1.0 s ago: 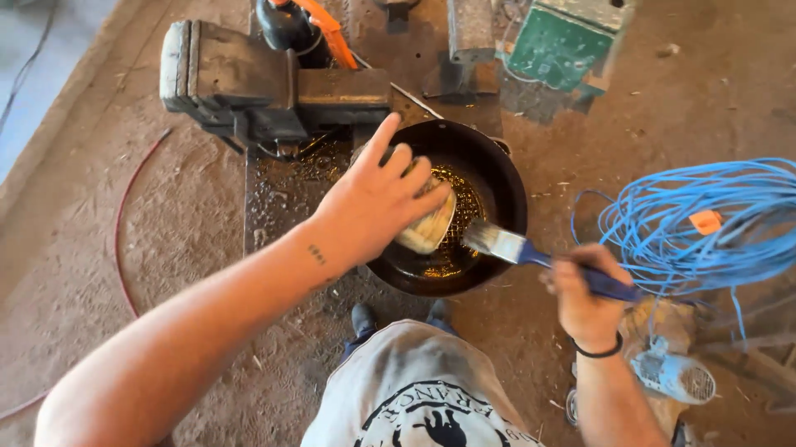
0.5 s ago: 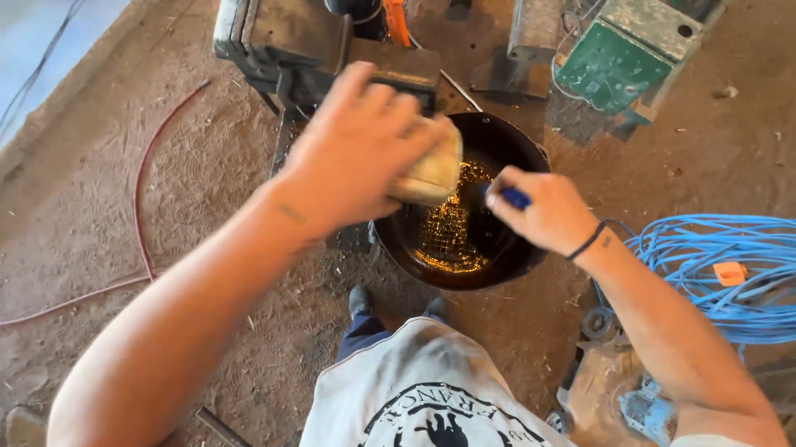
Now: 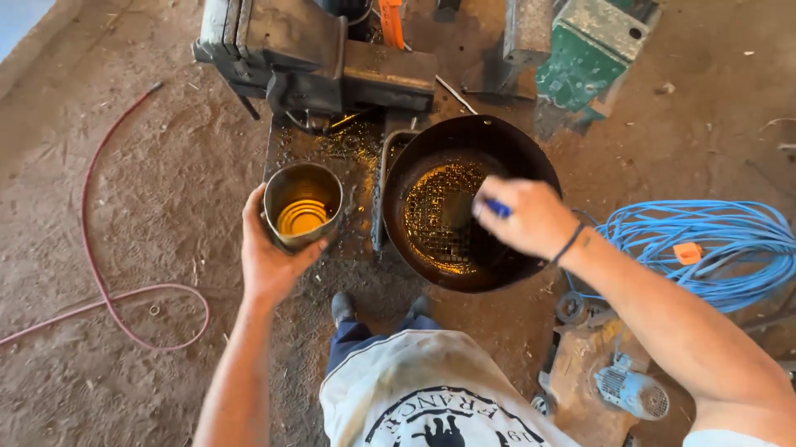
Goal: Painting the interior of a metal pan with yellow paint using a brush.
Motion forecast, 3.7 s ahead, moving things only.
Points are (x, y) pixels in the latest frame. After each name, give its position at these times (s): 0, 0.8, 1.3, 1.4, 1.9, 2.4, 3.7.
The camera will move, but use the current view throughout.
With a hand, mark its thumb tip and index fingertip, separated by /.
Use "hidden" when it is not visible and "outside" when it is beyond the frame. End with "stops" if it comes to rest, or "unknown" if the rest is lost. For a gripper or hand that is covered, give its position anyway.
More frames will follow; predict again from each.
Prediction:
metal paint can: (302, 205) (300, 220) (313, 243) (314, 248) (293, 282) (236, 248) outside
blue-handled paintbrush: (485, 206) (474, 196) (445, 287) (387, 311) (315, 304) (260, 262) outside
left hand: (325, 247)/(260, 187) (312, 258)/(268, 194) (316, 276)/(294, 213) (318, 281)/(301, 226) (307, 312)/(256, 258) (266, 277)/(191, 231) outside
right hand: (478, 204)/(481, 206) (468, 190)/(476, 186) (466, 305)/(468, 301) (396, 344)/(404, 321) (398, 361)/(403, 341) (377, 364)/(385, 358) unknown

